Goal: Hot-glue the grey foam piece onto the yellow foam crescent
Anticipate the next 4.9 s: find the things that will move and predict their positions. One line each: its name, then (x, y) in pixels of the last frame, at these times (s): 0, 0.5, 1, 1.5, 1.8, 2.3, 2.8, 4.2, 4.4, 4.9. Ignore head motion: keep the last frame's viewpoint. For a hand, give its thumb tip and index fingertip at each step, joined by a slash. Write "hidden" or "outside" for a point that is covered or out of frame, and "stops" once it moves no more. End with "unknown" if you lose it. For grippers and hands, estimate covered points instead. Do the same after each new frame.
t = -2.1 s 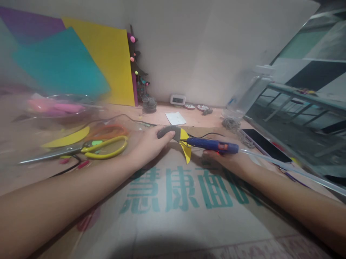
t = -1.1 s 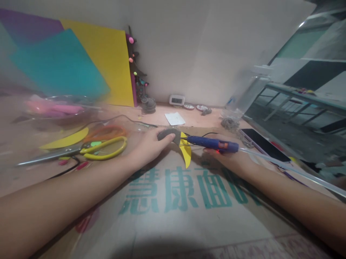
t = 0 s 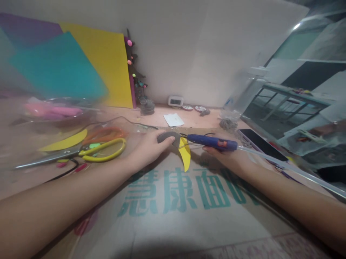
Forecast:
blue hot glue gun: (211, 142) (216, 129) (198, 109) (186, 114) stops
yellow crescent with grey covering: (181, 142) (182, 141) (182, 140) (181, 140) (181, 138) (180, 139) (181, 141) (187, 155) (188, 156) (185, 146)
right hand: (203, 147)/(207, 146) (211, 133)/(212, 143) (196, 115)/(198, 118) (186, 118)/(189, 117) (197, 124)/(194, 117) (191, 143)/(186, 133) (195, 142)/(194, 145) (191, 146)/(190, 147) (190, 146)/(186, 148) (198, 136)/(198, 145)

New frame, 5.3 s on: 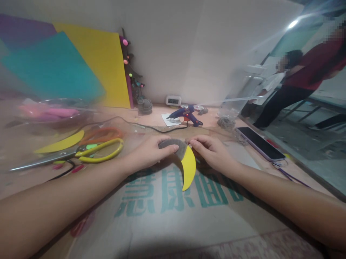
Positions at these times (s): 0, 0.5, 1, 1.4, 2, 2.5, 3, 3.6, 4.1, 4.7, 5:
yellow crescent with grey covering: (184, 150) (182, 145) (182, 142) (185, 147) (187, 157) (188, 162) (188, 158) (186, 148) stops
left hand: (179, 147)/(174, 152) (175, 140)/(165, 149) (175, 139)/(165, 148) (178, 144)/(175, 148) (181, 148)/(171, 158) (183, 152)/(169, 161) (181, 148)/(168, 158) (177, 140)/(169, 152) (178, 143)/(173, 151) stops
right hand: (189, 143)/(187, 148) (208, 124)/(214, 124) (192, 136)/(194, 149) (188, 143)/(186, 145) (186, 143)/(190, 146) (185, 145)/(189, 148) (187, 141)/(191, 145) (187, 144)/(187, 150) (181, 155)/(184, 151) (189, 143)/(190, 143) (188, 146)/(187, 146)

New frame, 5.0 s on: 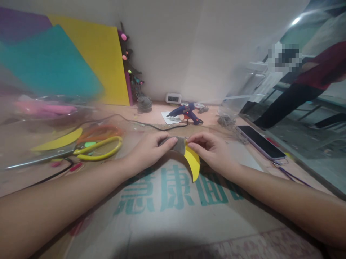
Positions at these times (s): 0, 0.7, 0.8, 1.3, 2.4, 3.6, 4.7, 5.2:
yellow crescent with grey covering: (185, 148) (186, 149) (186, 149) (186, 150) (187, 148) (181, 137) (138, 90) (157, 109)
left hand: (177, 140)/(172, 149) (178, 141)/(171, 151) (178, 141)/(172, 150) (179, 142)/(173, 150) (178, 141)/(173, 150) (176, 129)/(173, 132) (125, 79)/(128, 74) unknown
right hand: (188, 145)/(187, 144) (187, 143)/(193, 143) (186, 145)/(189, 146) (191, 139)/(195, 146) (196, 136)/(193, 127) (196, 143)/(184, 139) (238, 125)/(239, 129) (249, 126)/(246, 129)

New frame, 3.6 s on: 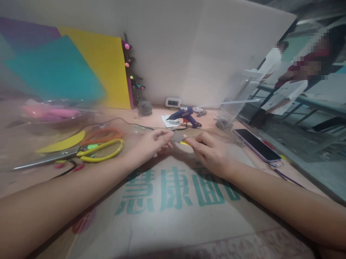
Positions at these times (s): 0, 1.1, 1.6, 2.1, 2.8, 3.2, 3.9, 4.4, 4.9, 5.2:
blue hot glue gun: (183, 115) (183, 115) (183, 115) (183, 115) (183, 115) (183, 115) (183, 115) (184, 114) (192, 110) (211, 111)
yellow crescent with grey covering: (180, 140) (140, 96) (158, 113) (177, 131) (177, 149) (172, 146) (172, 147) (175, 142) stops
left hand: (175, 132)/(173, 135) (128, 86)/(131, 81) unknown
right hand: (194, 146)/(183, 141) (234, 129)/(236, 132) (246, 129)/(243, 132) (235, 126)/(222, 123) (190, 152)/(183, 150) (209, 149)/(212, 154) (199, 130)/(198, 119) (188, 122)/(189, 117) (191, 117)/(193, 116) (203, 120)/(202, 122)

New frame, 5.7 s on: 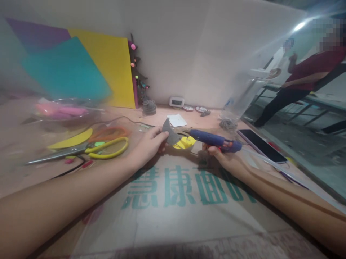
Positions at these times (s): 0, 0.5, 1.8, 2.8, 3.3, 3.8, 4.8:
blue hot glue gun: (214, 140) (214, 139) (206, 147) (206, 147) (206, 145) (208, 144) (210, 140)
yellow crescent with grey covering: (178, 142) (177, 134) stops
right hand: (206, 146)/(207, 149) (204, 145)/(203, 140) (199, 152)/(203, 150) (197, 151)/(201, 151) (198, 150)/(203, 151) (201, 147)/(207, 150) (202, 144)/(206, 147)

